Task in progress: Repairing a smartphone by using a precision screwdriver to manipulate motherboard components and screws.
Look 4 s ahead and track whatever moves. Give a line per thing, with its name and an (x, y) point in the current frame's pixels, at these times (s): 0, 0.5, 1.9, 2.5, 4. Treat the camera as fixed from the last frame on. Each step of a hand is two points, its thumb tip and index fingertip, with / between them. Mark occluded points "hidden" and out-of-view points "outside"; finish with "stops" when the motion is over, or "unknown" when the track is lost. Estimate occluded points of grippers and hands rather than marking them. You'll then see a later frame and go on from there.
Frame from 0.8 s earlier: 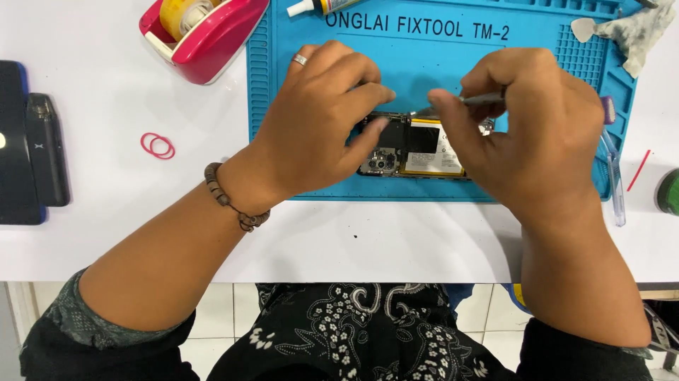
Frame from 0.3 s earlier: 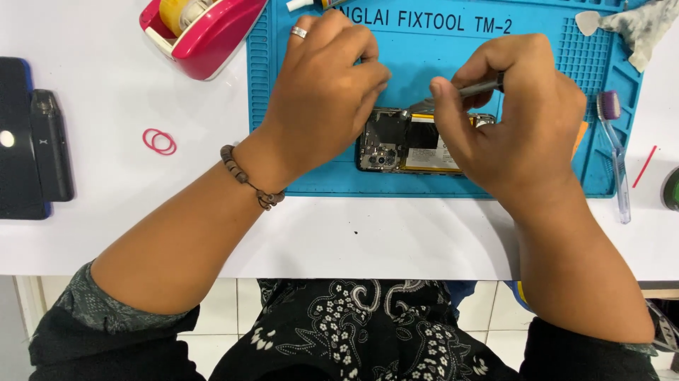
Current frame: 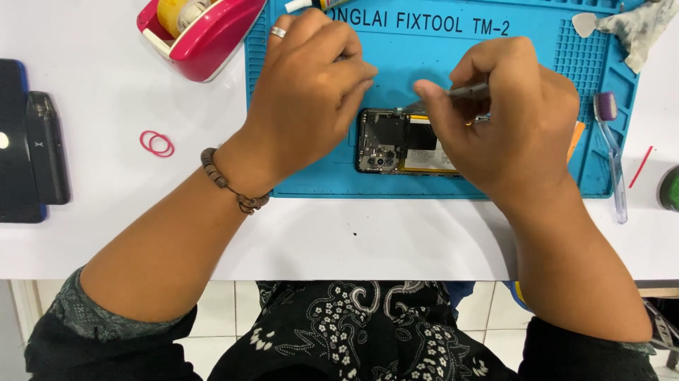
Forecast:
metal tweezers: (458, 93) (441, 99) (427, 96) (408, 107) (406, 97)
left hand: (370, 66)/(362, 82) (373, 96)/(375, 102) (350, 83)/(341, 101) (330, 104)/(326, 133) (331, 105)/(329, 132)
right hand: (418, 86)/(468, 80) (408, 116)/(441, 82) (382, 96)/(433, 83) (377, 98)/(409, 93) (398, 111)/(397, 83)

